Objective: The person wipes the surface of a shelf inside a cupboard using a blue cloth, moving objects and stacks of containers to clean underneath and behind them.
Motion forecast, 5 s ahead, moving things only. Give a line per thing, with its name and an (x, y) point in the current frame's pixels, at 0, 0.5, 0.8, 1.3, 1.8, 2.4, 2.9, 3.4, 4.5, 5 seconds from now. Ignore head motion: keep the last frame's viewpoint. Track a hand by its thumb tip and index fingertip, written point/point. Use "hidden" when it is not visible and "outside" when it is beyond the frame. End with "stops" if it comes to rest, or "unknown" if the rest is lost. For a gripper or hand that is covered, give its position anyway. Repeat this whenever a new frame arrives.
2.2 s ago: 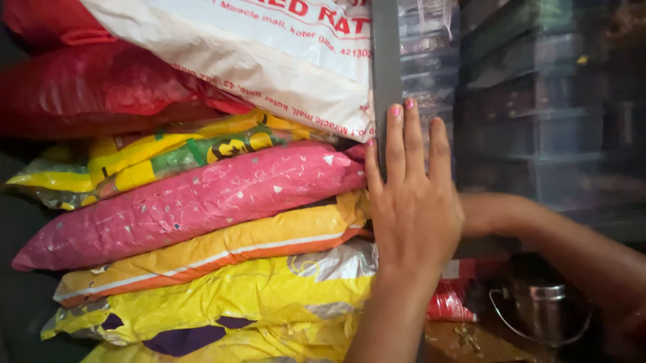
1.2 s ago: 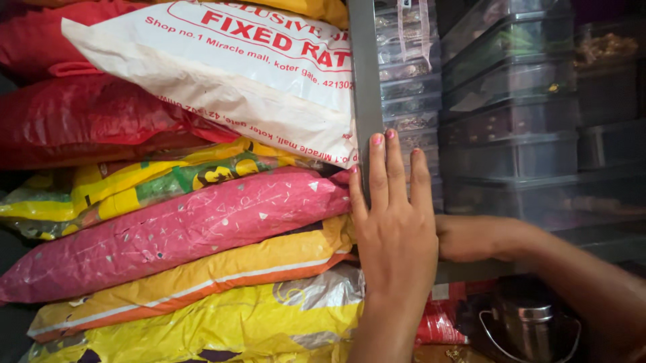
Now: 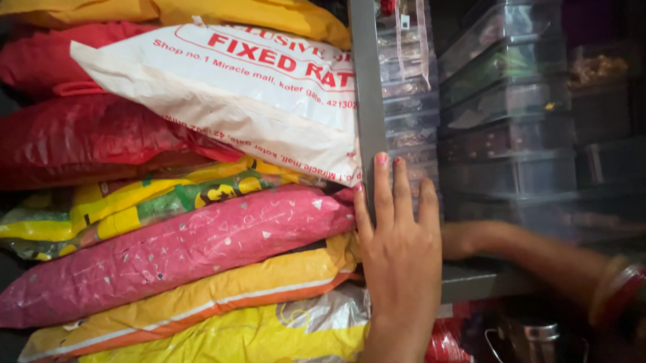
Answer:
left hand: (428, 218)/(421, 181) (427, 216)/(420, 183) (426, 213)/(419, 191) (424, 212)/(419, 191) (419, 209)/(414, 191) (417, 212)/(415, 188) (416, 210)/(413, 187) (418, 210)/(411, 187) (428, 217)/(413, 184) (427, 215)/(412, 182)
right hand: (418, 256)/(407, 248) (417, 256)/(402, 245) (413, 237)/(404, 234) (421, 244)/(411, 239) (438, 258)/(421, 242) (422, 253)/(406, 236) (430, 256)/(415, 240) (414, 254)/(404, 246) (425, 267)/(417, 259) (434, 259)/(420, 253)

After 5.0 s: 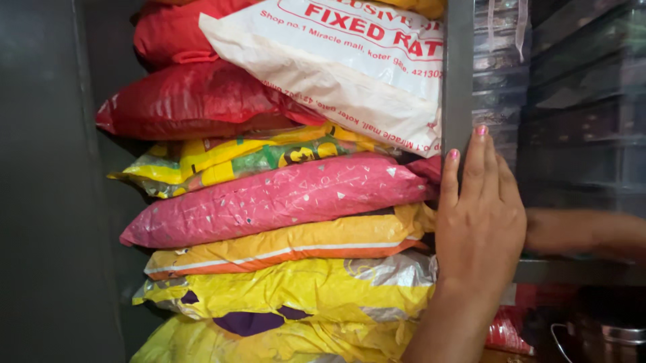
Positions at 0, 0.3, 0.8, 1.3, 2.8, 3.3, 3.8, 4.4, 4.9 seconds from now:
blue and white cloth: hidden hidden hidden hidden (576, 242) (560, 248) (571, 254) (591, 264) (623, 264)
left hand: (508, 187)/(494, 152) (504, 185)/(490, 149) (507, 185)/(494, 147) (507, 185)/(496, 148) (504, 139)/(489, 132) (501, 141)/(490, 143) (496, 148)/(488, 156) (494, 149)/(487, 160) (496, 148)/(491, 162)
right hand: (505, 242)/(489, 236) (493, 242)/(479, 236) (496, 240)/(483, 231) (485, 237)/(481, 230) (508, 269)/(507, 227) (483, 272)/(491, 233) (481, 263)/(488, 231) (482, 242)/(495, 239) (515, 241)/(515, 229)

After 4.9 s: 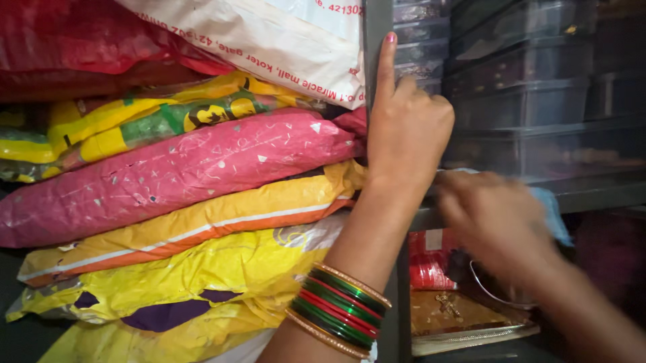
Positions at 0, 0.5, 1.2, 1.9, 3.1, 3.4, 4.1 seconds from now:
blue and white cloth: (535, 207) (559, 203) (511, 206) hidden hidden (446, 183) (543, 193)
right hand: (446, 196)/(445, 184) (461, 184)/(463, 174) (425, 201)/(424, 187) (424, 188)/(418, 183) (408, 189)/(405, 189) (443, 186)/(434, 172) (442, 188)/(433, 177)

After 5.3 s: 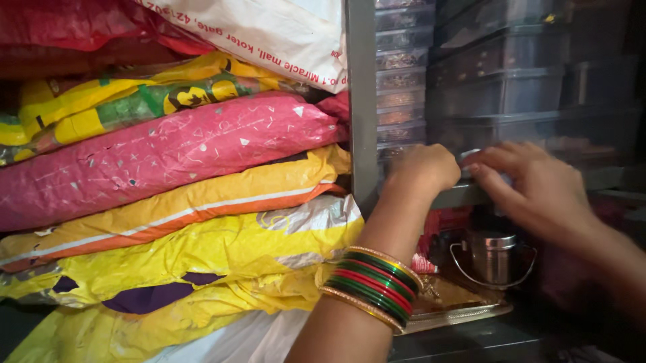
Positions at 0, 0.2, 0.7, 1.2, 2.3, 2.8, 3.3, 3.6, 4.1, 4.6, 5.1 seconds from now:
blue and white cloth: (485, 166) (483, 165) (490, 163) (493, 168) (539, 102) (530, 80) (517, 73) (491, 65) (504, 50) (484, 66) (467, 72)
left hand: (448, 168)/(439, 167) (443, 169)/(439, 169) (445, 169)/(440, 167) (444, 170)/(439, 168) (468, 166)/(440, 146) (520, 169)/(459, 101) (516, 156)/(457, 92) (524, 152)/(465, 76) (524, 149)/(480, 63) (515, 146)/(489, 64) (518, 140)/(509, 72)
right hand: (482, 173)/(476, 162) (494, 170)/(486, 157) (503, 174)/(494, 160) (506, 174)/(496, 159) (489, 127)/(479, 93) (518, 94)/(479, 78) (495, 104)/(470, 85) (507, 84)/(480, 65) (520, 68)/(504, 55) (499, 94)/(483, 77) (479, 86)/(464, 77)

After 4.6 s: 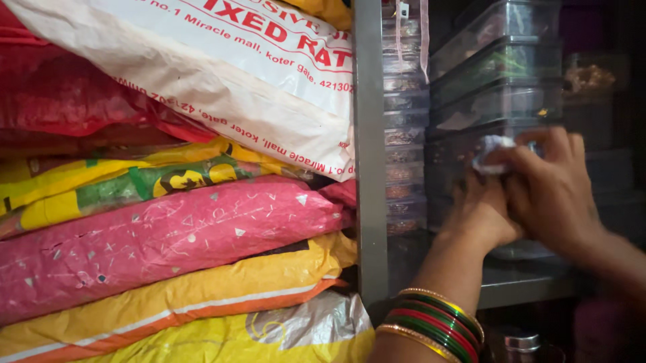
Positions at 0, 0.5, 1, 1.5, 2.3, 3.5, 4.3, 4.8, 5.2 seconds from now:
blue and white cloth: (497, 153) (479, 158) (534, 110) (581, 127) (540, 155) (546, 204) (562, 165) (541, 117) (557, 105)
left hand: (536, 233)/(496, 148) (539, 227)/(518, 157) (543, 242)/(503, 136) (547, 238)/(495, 139) (551, 238)/(497, 139) (535, 235)/(499, 135) (547, 245)/(498, 140) (549, 248)/(498, 146) (563, 235)/(490, 135)
right hand: (516, 182)/(497, 165) (493, 172)/(477, 164) (547, 134)/(533, 121) (582, 150)/(578, 135) (539, 174)/(538, 161) (539, 216)/(537, 198) (580, 163)/(583, 139) (548, 143)/(538, 113) (558, 146)/(544, 107)

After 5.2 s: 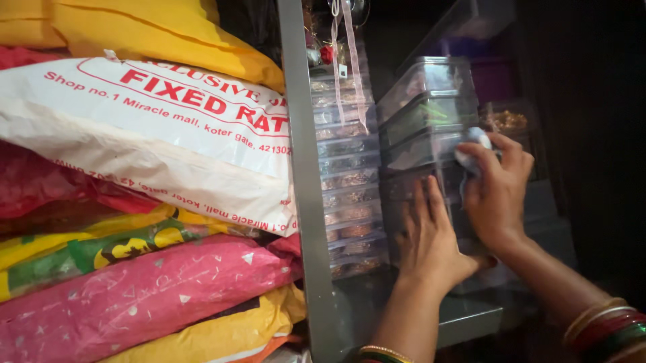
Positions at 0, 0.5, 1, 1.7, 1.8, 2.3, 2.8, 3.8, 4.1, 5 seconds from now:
blue and white cloth: (474, 148) (440, 114) (437, 102) (443, 93) (454, 83) (440, 86) (446, 99) (421, 75) (389, 91) (435, 67)
left hand: (494, 265)/(424, 175) (492, 270)/(433, 176) (488, 269)/(433, 176) (488, 272)/(432, 174) (490, 273)/(433, 172) (490, 272)/(431, 172) (468, 223)/(422, 165) (452, 189)/(402, 104) stops
right hand: (481, 183)/(464, 151) (453, 134)/(431, 108) (446, 124)/(427, 98) (455, 111)/(438, 87) (462, 94)/(455, 74) (444, 109)/(434, 79) (451, 121)/(441, 89) (432, 100)/(415, 72) (393, 101)/(386, 87) (437, 79)/(431, 59)

